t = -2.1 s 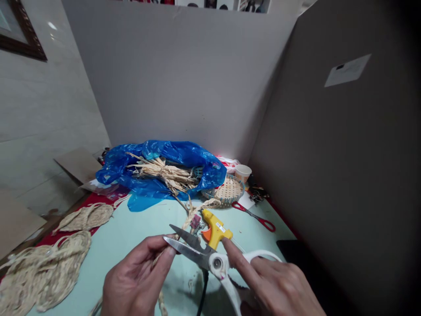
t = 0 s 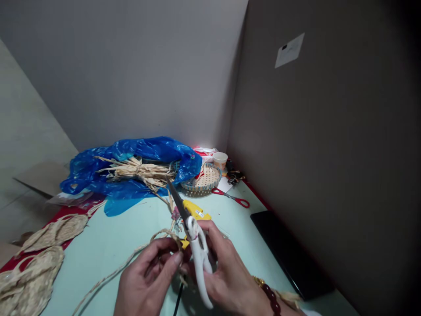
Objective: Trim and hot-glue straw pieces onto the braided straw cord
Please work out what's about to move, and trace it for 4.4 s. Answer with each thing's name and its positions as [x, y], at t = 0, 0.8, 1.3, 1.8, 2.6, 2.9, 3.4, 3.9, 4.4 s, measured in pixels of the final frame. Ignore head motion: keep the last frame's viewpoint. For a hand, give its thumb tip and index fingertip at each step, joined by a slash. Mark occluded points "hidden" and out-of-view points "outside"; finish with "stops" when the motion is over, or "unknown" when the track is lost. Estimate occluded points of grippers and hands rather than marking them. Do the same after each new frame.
white-handled scissors: [193, 230] [196, 232] [196, 233] [195, 232] [197, 232] [197, 232] [208, 212] [208, 222] [225, 201]
braided straw cord: [176, 246] [148, 247] [149, 249] [154, 251] [149, 259] [148, 260] [162, 253] [187, 256] [186, 251]
right hand: [181, 271]/[188, 237] [216, 250]/[200, 229] [222, 248]/[198, 228] [218, 246]/[199, 225] [210, 247]/[204, 237] [207, 245]/[202, 235] [199, 238]/[201, 225] [188, 274]/[198, 227] [201, 236]/[217, 209]

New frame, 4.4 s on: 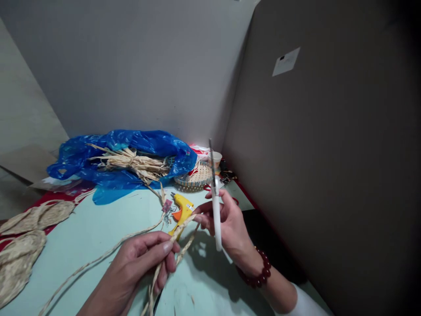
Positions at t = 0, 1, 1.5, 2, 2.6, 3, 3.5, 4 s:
white-handled scissors: [216, 193] [231, 183] [222, 190] [211, 208] [212, 201] [214, 198] [209, 198] [215, 188]
braided straw cord: [175, 237] [167, 230] [174, 236] [171, 238] [182, 245] [171, 241] [166, 229] [156, 224]
left hand: [177, 237]/[181, 247] [166, 229]/[168, 238] [173, 239]/[168, 247] [168, 237]/[169, 232] [182, 253]/[186, 241] [167, 237]/[173, 231] [163, 230]/[161, 238] [160, 223]/[162, 228]
right hand: [191, 224]/[208, 201] [208, 199]/[219, 189] [196, 215]/[207, 195] [186, 226]/[197, 207] [187, 221]/[199, 203] [192, 217]/[198, 201] [185, 216]/[194, 200] [199, 202]/[205, 191]

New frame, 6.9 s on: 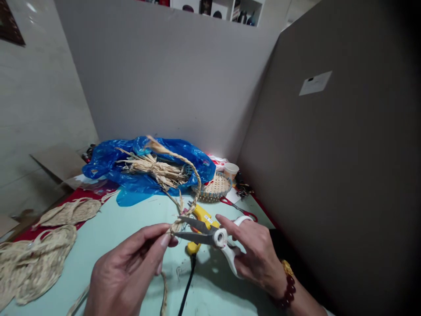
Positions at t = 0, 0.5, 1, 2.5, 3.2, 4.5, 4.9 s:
white-handled scissors: [220, 238] [218, 238] [220, 237] [224, 232] [227, 237] [222, 235] [227, 222]
right hand: [233, 243]/[217, 219] [240, 246]/[217, 217] [241, 244]/[218, 217] [231, 236]/[220, 216] [250, 240]/[225, 215] [245, 240]/[222, 216] [229, 230]/[224, 214]

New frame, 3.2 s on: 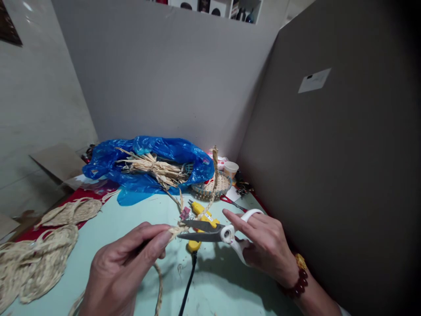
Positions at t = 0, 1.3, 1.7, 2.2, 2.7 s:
white-handled scissors: [228, 234] [222, 232] [227, 220] [219, 234] [215, 231]
right hand: [250, 237]/[225, 213] [245, 237]/[222, 213] [230, 227]/[224, 212] [235, 240]/[217, 221] [238, 242]/[217, 226]

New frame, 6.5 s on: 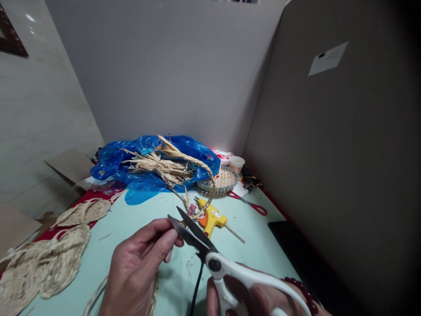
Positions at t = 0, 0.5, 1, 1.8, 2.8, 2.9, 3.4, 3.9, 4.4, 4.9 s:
white-handled scissors: hidden hidden [211, 261] [229, 221] [240, 210] [237, 210] [236, 209] [240, 211] [243, 207] [246, 204]
braided straw cord: [182, 227] [181, 229] [178, 230] [185, 229] [227, 253] [224, 253] [223, 250] [221, 251] [222, 250] [199, 230]
left hand: [177, 230]/[177, 224] [180, 229]/[184, 224] [176, 228]/[179, 236] [186, 225]/[183, 226] [225, 258]/[218, 256] [226, 260]/[219, 251] [214, 259]/[223, 258] [217, 251]/[213, 253] [220, 246]/[211, 250] [204, 235]/[201, 240]

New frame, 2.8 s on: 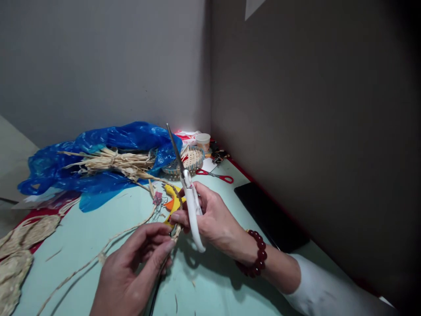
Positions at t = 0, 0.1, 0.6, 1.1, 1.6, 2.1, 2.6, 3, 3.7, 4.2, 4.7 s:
white-handled scissors: [187, 184] [186, 186] [186, 185] [189, 186] [191, 181] [198, 177] [174, 216] [171, 217] [177, 212] [183, 201] [182, 195]
braided straw cord: [176, 232] [174, 232] [173, 230] [171, 232] [171, 230] [143, 218] [108, 213] [113, 211] [120, 216] [125, 214] [167, 237]
left hand: [174, 237]/[171, 237] [177, 238]/[171, 232] [166, 242]/[174, 237] [168, 232]/[165, 236] [169, 227]/[165, 233] [146, 222]/[149, 227] [103, 220]/[114, 220] [111, 221]/[119, 213] [115, 222]/[121, 214] [122, 219]/[131, 219] [169, 232]/[175, 248]
right hand: [166, 218]/[182, 205] [165, 220]/[180, 203] [165, 223]/[177, 200] [165, 218]/[179, 199] [169, 212]/[185, 198] [182, 200]/[188, 191] [201, 226]/[173, 200] [202, 222]/[171, 199] [192, 218]/[175, 201] [161, 220]/[173, 211] [162, 219]/[175, 216]

